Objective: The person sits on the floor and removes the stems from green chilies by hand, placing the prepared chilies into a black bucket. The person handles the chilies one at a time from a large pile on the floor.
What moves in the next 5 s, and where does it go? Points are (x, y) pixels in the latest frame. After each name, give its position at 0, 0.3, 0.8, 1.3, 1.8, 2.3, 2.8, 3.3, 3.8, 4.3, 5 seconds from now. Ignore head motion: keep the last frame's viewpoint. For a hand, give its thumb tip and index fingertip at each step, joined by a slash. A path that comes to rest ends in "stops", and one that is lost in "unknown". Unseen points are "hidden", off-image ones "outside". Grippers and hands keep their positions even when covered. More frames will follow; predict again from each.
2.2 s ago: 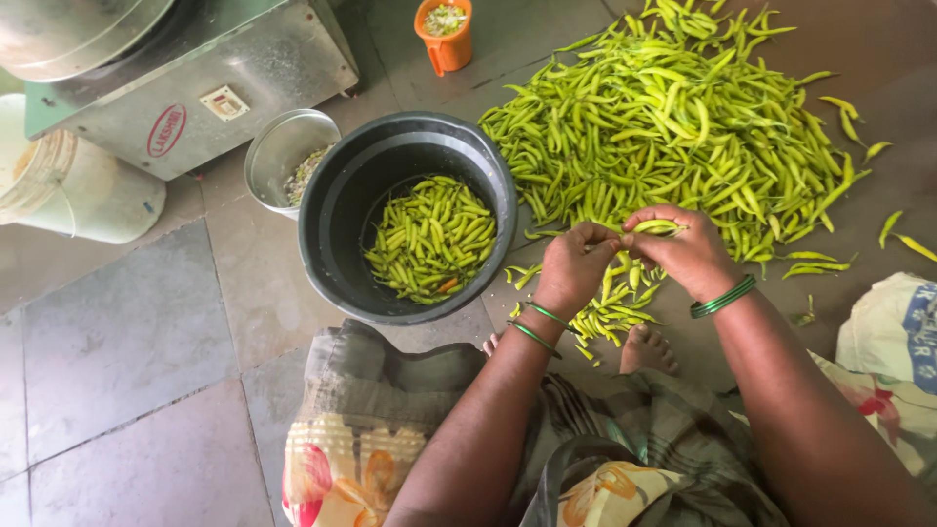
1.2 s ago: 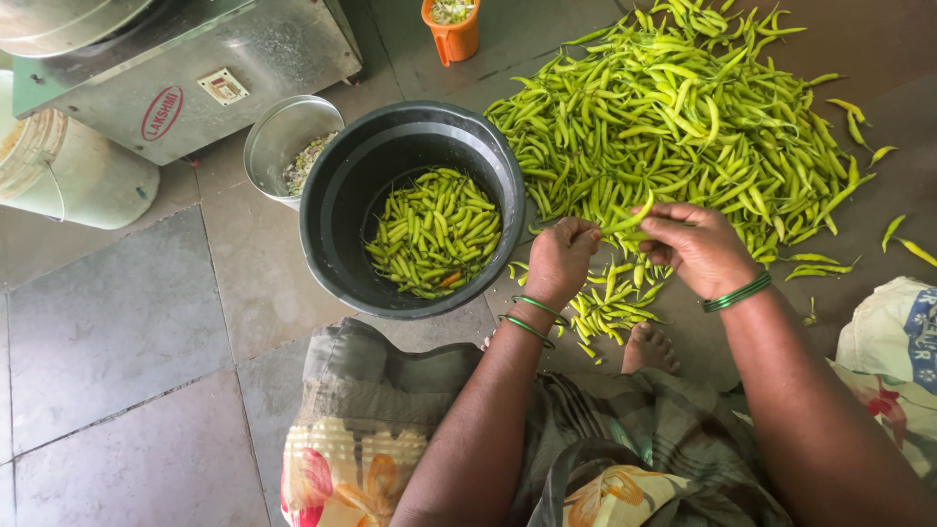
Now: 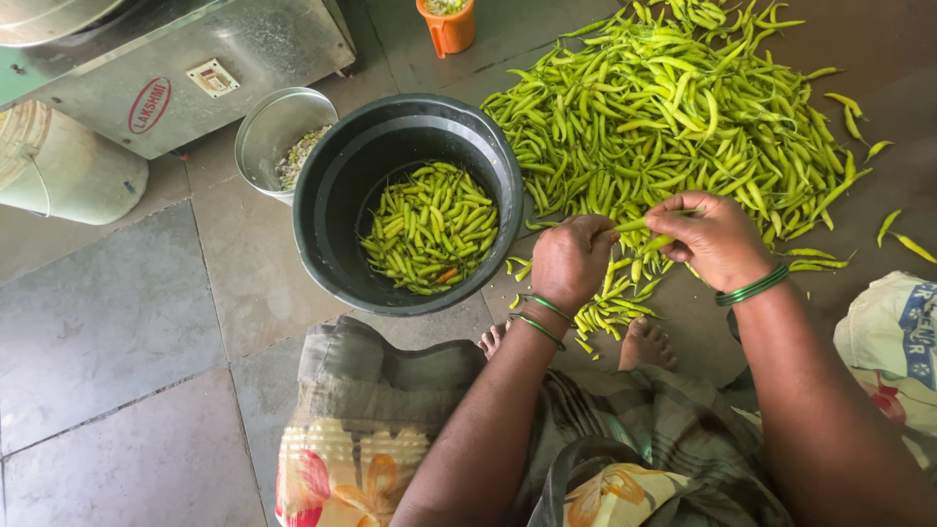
green chili: (632, 225) (628, 197) hidden hidden hidden hidden hidden hidden hidden hidden hidden
left hand: (613, 231)/(609, 228) (579, 227)/(576, 231) (603, 258)/(613, 253) (564, 252)/(568, 249) (552, 279)/(556, 274) (562, 295)/(552, 283) (556, 256)/(554, 262) (449, 209)/(410, 185) (479, 202)/(466, 192) (576, 251)/(567, 251) (565, 244)/(569, 241)
right hand: (657, 218)/(655, 215) (632, 204)/(638, 196) (599, 188)/(595, 163) (597, 287)/(598, 278) (554, 324)/(563, 319) (563, 293)/(559, 292) (566, 255)/(567, 249) (499, 349)/(500, 343) (514, 321)/(518, 313) (595, 248)/(592, 239) (584, 250)/(585, 243)

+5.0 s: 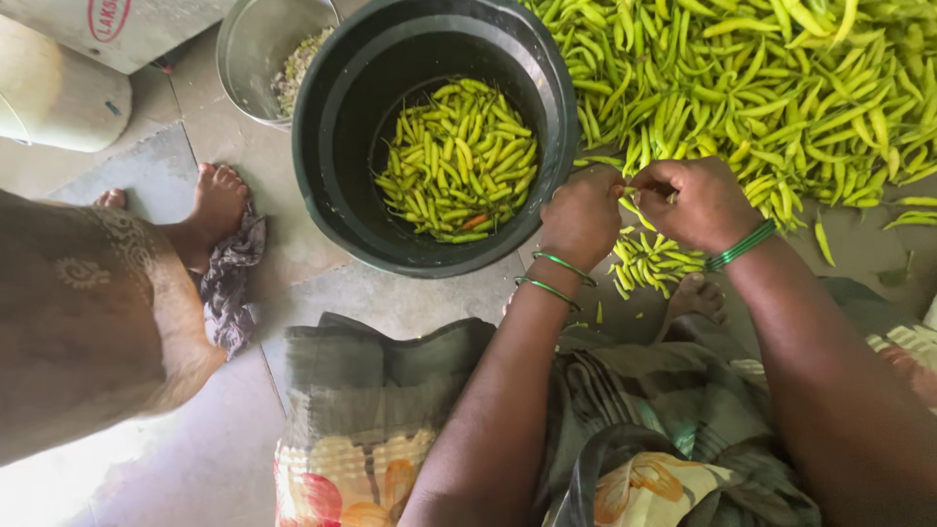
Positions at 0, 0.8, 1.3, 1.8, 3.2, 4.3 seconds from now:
left hand: (614, 190)/(618, 185) (535, 158)/(508, 118) (578, 169)/(583, 156) (616, 206)/(608, 197) (619, 179)/(615, 169) (630, 218)/(624, 199)
right hand: (638, 197)/(639, 187) (603, 223)/(594, 197) (609, 236)/(612, 234) (636, 177)/(634, 167) (670, 258)/(657, 244) (655, 204)/(647, 208)

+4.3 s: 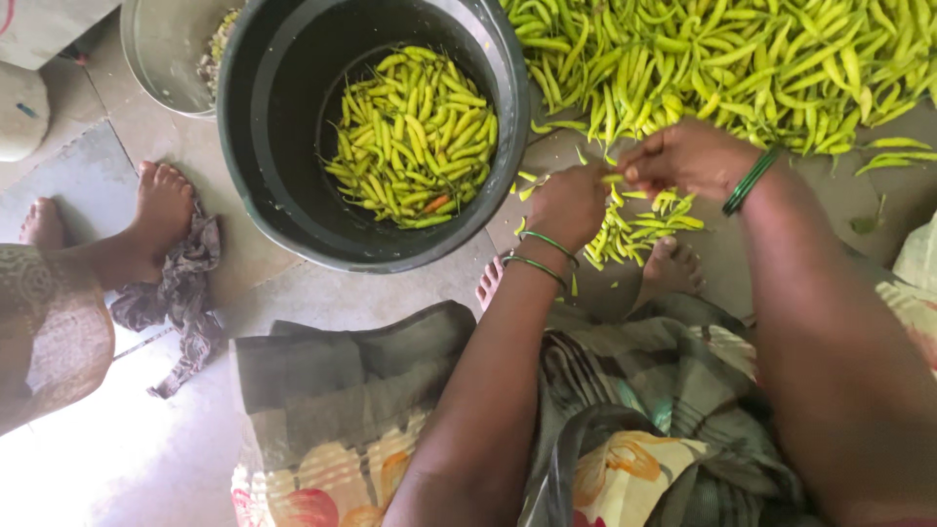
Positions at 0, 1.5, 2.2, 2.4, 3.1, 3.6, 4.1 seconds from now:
left hand: (607, 189)/(600, 170) (509, 130)/(461, 84) (623, 180)/(617, 148) (622, 174)/(617, 157) (505, 139)/(463, 105) (599, 176)/(591, 164) (594, 176)/(586, 156)
right hand: (632, 173)/(625, 177) (678, 232)/(673, 220) (642, 153)/(638, 154) (633, 145)/(626, 147) (663, 205)/(654, 180) (634, 192)/(624, 184) (588, 233)/(572, 216)

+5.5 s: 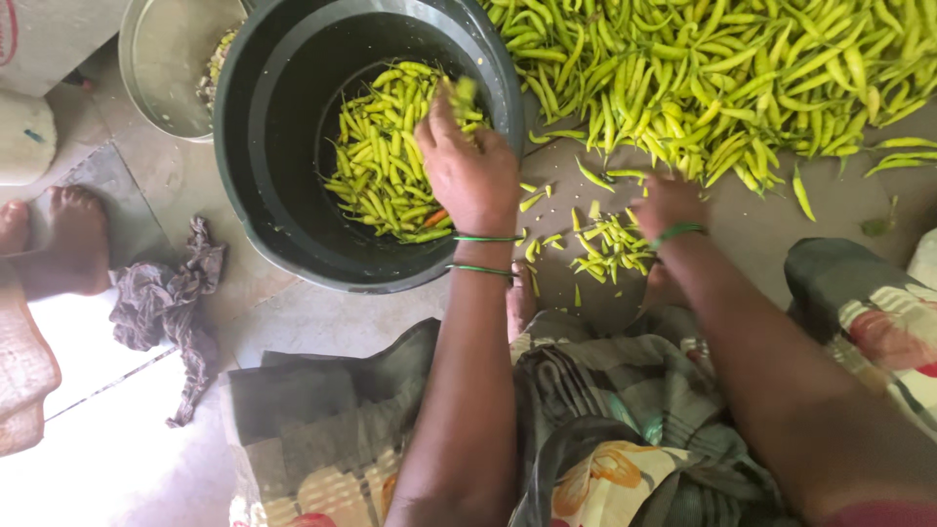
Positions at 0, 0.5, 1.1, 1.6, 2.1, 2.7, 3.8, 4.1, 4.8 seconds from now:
green chili: hidden (647, 209) (607, 186) hidden hidden hidden hidden hidden hidden
left hand: (477, 129)/(450, 95) (611, 187)/(602, 175) (594, 202)/(593, 195) (586, 156)/(579, 158) (553, 127)/(554, 111) (597, 164)/(599, 161) (561, 135)/(557, 117) (587, 179)/(583, 141) (486, 120)/(437, 84)
right hand: (633, 209)/(643, 180) (654, 226)/(662, 210) (613, 187)/(609, 178) (634, 209)/(631, 192) (650, 210)/(642, 201) (618, 166)/(612, 167) (611, 196)/(611, 196) (612, 188)/(609, 182) (675, 165)/(682, 129)

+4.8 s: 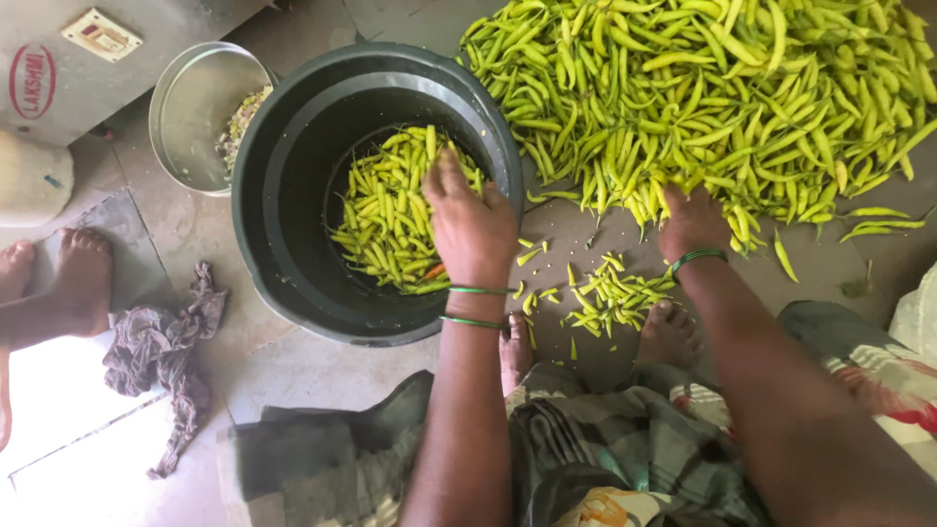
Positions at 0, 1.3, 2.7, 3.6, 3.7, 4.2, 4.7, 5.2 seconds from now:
green chili: hidden hidden hidden (595, 222) (594, 221) (482, 162) hidden hidden
green chili: hidden hidden hidden hidden hidden hidden (645, 219) (594, 221)
left hand: (487, 189)/(444, 156) (553, 181)/(557, 179) (529, 179)/(524, 167) (590, 231)/(585, 225) (587, 227)/(581, 225) (493, 182)/(469, 160) (586, 199)/(574, 180) (586, 201)/(579, 207)
right hand: (662, 226)/(667, 194) (584, 208)/(570, 205) (650, 233)/(656, 219) (610, 214)/(604, 214) (610, 216)/(610, 216) (629, 228)/(630, 212) (656, 201)/(651, 195) (595, 203)/(588, 203)

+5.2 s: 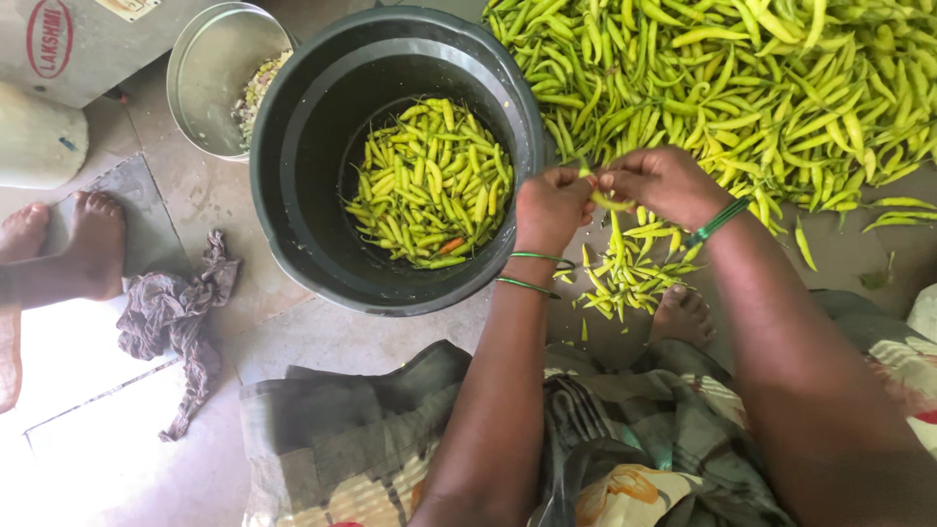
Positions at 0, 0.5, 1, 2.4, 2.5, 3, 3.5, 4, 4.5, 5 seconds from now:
green chili: (606, 199) (578, 176) (516, 148) hidden hidden hidden hidden hidden hidden hidden
green chili: hidden hidden hidden (591, 198) (591, 198) (584, 191) (564, 180) (544, 169) hidden hidden
left hand: (599, 179)/(591, 185) (564, 159)/(560, 170) (523, 151)/(509, 163) (567, 158)/(563, 151) (563, 156)/(558, 150) (569, 160)/(564, 151) (599, 169)/(593, 159) (508, 142)/(535, 141) (539, 137)/(536, 125) (609, 212)/(605, 185)
right hand: (607, 181)/(600, 182) (601, 187)/(600, 182) (611, 199)/(613, 197) (607, 177)/(593, 195) (599, 185)/(588, 202) (584, 195)/(593, 208) (607, 181)/(607, 195) (633, 148)/(628, 126) (663, 249)/(658, 241) (639, 204)/(630, 200)

